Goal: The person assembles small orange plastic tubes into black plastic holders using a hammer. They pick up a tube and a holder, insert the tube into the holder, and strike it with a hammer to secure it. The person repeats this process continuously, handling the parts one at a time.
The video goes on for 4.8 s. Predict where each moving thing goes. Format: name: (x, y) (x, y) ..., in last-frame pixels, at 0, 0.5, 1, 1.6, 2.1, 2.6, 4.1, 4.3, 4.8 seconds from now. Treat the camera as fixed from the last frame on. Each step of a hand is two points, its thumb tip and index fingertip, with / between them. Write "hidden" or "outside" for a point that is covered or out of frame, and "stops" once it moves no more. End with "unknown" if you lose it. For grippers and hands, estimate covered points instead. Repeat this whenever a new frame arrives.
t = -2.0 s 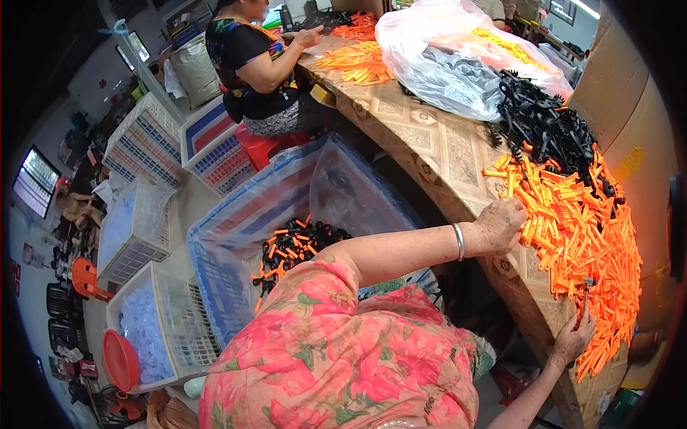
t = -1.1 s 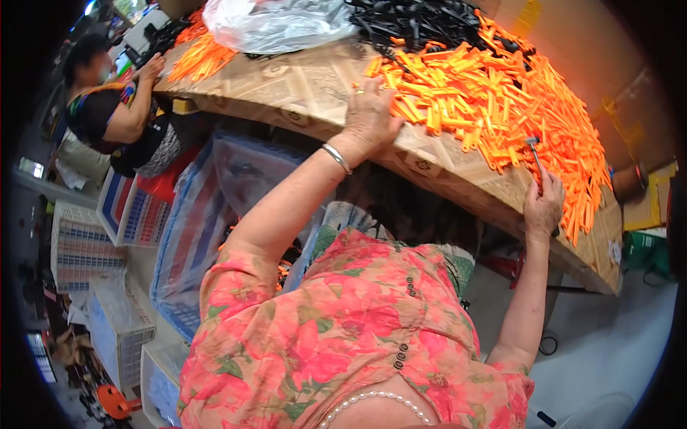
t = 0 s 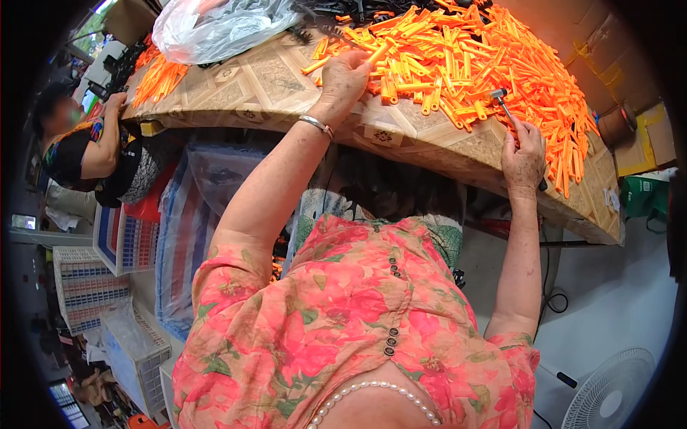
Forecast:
small hammer with black grip: (514, 125) (513, 124) (510, 125) (598, 183) (581, 183) stops
left hand: (371, 63)/(366, 55) (421, 91)/(419, 75) (401, 90)/(408, 76) (374, 93)/(376, 72) (383, 105)/(366, 65) (431, 110)/(413, 64) (346, 41)/(351, 28) (347, 40)/(355, 32) (341, 10)/(344, 4)
right hand: (511, 133)/(515, 116) (512, 134)/(515, 117) (511, 134)/(507, 115) (589, 188)/(598, 173) (544, 151)/(571, 145) (529, 111)/(559, 113) (478, 99)/(476, 79) stops

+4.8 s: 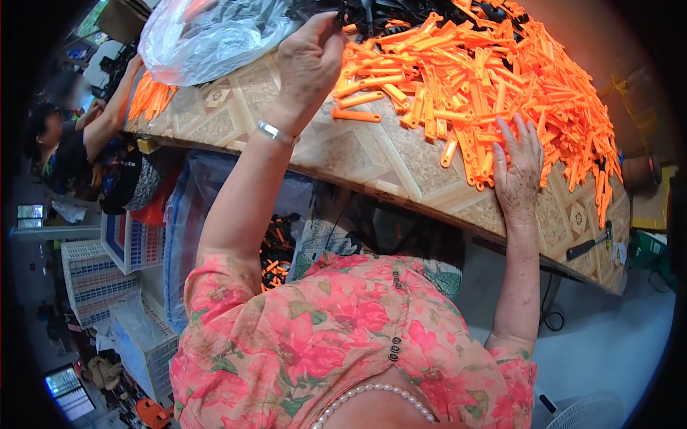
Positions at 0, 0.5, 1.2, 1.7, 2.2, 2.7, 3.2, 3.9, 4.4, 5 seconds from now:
black pasta spoon head: (339, 19) (396, 180) (431, 196) (384, 130) (391, 149) (397, 150) (384, 128) (375, 138) (375, 149) (386, 151)
black pasta spoon head: hidden hidden (492, 13) (492, 13) (492, 13) (494, 20) (511, 15) (478, 181) (471, 179) (491, 152)
left hand: (342, 29)/(346, 19) (404, 154)/(417, 146) (430, 192)/(438, 180) (412, 140)/(430, 129) (417, 159)/(427, 154) (422, 164)/(430, 156) (407, 137)/(419, 132) (401, 148)/(414, 146) (397, 158)/(413, 157) (409, 164)/(423, 163)
right hand: (497, 145)/(501, 119) (475, 145)/(478, 119) (447, 184)/(446, 183) (434, 160)/(429, 153) (498, 31)/(496, 15) (498, 30)/(506, 21) (516, 28)/(520, 20) (493, 198)/(500, 178) (477, 187)/(481, 168) (500, 151)/(499, 139)

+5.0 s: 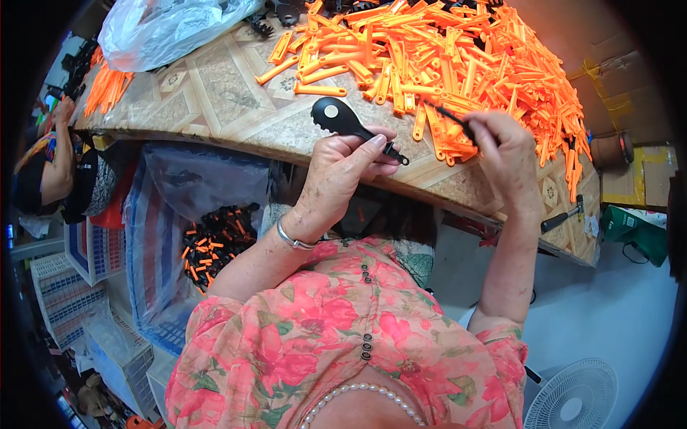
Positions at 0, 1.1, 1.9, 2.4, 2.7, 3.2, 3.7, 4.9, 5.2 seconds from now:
black pasta spoon head: (352, 125) (349, 122) (367, 135) (363, 137) (373, 136) (379, 133) (382, 132) (386, 207) (390, 205)
black pasta spoon head: (464, 125) (469, 67) stops
orange plastic handle piece: hidden (419, 146) (429, 176) (433, 185) (437, 193) (432, 193) (420, 185) (422, 195) (426, 191)
left hand: (378, 138)/(391, 137) (377, 134)/(391, 132) (401, 158)/(412, 149) (411, 181)/(417, 160) (409, 178)/(418, 161) (412, 181)/(417, 167) (407, 190)/(414, 177) (397, 219)/(378, 218) (402, 218)/(382, 219)
right hand: (473, 124)/(472, 113) (434, 157)/(425, 138) (429, 181)/(429, 162) (424, 183)/(428, 168) (426, 188)/(429, 179) (419, 185)/(419, 183) (415, 193)/(416, 197) (418, 196)/(419, 199) (412, 194)/(417, 199)

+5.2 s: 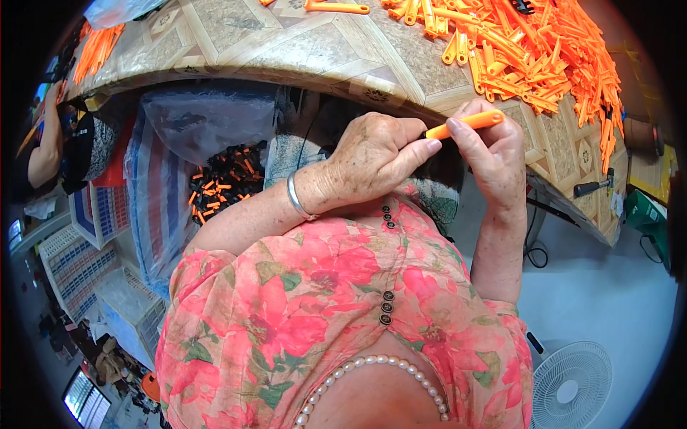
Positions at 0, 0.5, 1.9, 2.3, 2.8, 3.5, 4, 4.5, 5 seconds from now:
small hammer with black grip: (595, 186) (595, 186) (595, 186) (595, 186) (595, 186) (598, 187) (583, 166) (459, 130) (459, 130)
black pasta spoon head: (421, 136) hidden (406, 118) (404, 115) (434, 134) (381, 146) (376, 152) stops
orange plastic handle piece: (465, 124) (404, 75) (437, 94) (434, 90) (476, 120) (418, 80) (415, 77) stops
left hand: (435, 152)/(409, 152) (390, 101)/(394, 126) (418, 122)/(407, 138) (415, 118)/(407, 138) (443, 141)/(426, 140) (404, 104)/(402, 133) (407, 96)/(405, 127) (406, 94)/(407, 127) (405, 105)/(411, 126)
right hand: (448, 125)/(453, 133) (570, 132)/(588, 130) (435, 114)/(427, 114) (577, 161)/(582, 152) (454, 131)/(449, 123) (581, 176)/(598, 176) (550, 198)/(569, 175) (478, 178)/(476, 140) (483, 170)/(478, 135)

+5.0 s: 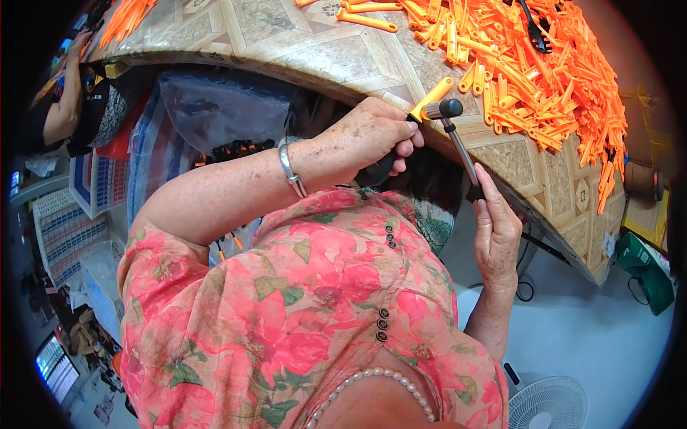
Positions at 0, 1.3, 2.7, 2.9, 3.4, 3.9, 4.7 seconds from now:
small hammer with black grip: (465, 157) (482, 176) (529, 170) (570, 200) (560, 145) stops
black pasta spoon head: (381, 165) (384, 153) (383, 149) (398, 162) (473, 128) (432, 61) (397, 55)
orange plastic handle piece: (432, 98) (430, 90) (426, 86) (463, 103) (495, 157) (483, 137) (472, 105)
left hand: (416, 126)/(419, 147) (411, 120)/(416, 144) (408, 117)/(413, 143) (434, 132)/(426, 161) (459, 121)/(477, 105) (457, 92)/(461, 91) (428, 64)/(445, 70)
right hand: (482, 198)/(481, 164) (466, 206)/(475, 193) (514, 186)/(530, 159) (575, 200)/(570, 184) (534, 159)/(503, 124) (475, 126)/(470, 113) (507, 86)/(510, 76)

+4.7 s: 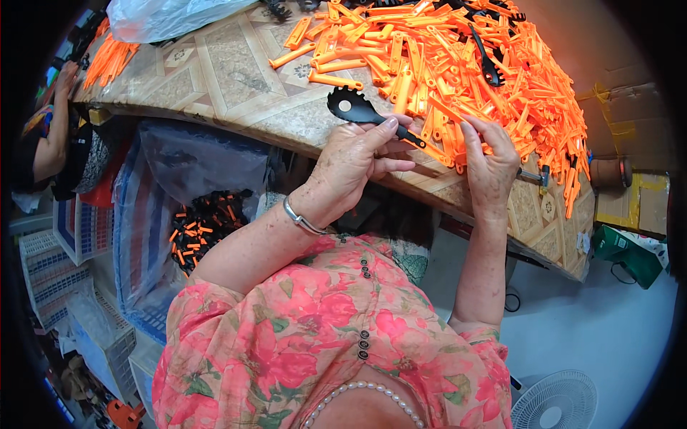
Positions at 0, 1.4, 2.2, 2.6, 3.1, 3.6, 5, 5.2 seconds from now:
black pasta spoon head: (365, 114) (370, 116) (365, 131) (361, 134) (368, 139) (375, 138) (373, 123) (378, 127)
orange plastic handle piece: (434, 152) (432, 157) (431, 156) (425, 132) (417, 135) (423, 144) (431, 164) (434, 170)
orange plastic handle piece: hidden hidden hidden hidden hidden (349, 44) (436, 163) (437, 168)
left hand: (392, 120)/(408, 121) (395, 126)/(411, 129) (393, 136)/(407, 130) (386, 128)/(404, 120) (395, 137)/(408, 126) (398, 142)/(413, 131) (400, 138)/(414, 136) (407, 145)/(419, 143)
right hand: (465, 126)/(467, 117) (447, 120)/(455, 114) (375, 80)/(373, 70) (360, 46)/(353, 25) (324, 36)/(295, 23) (359, 39)/(351, 37) (439, 175)/(443, 155) (436, 181)/(443, 161)

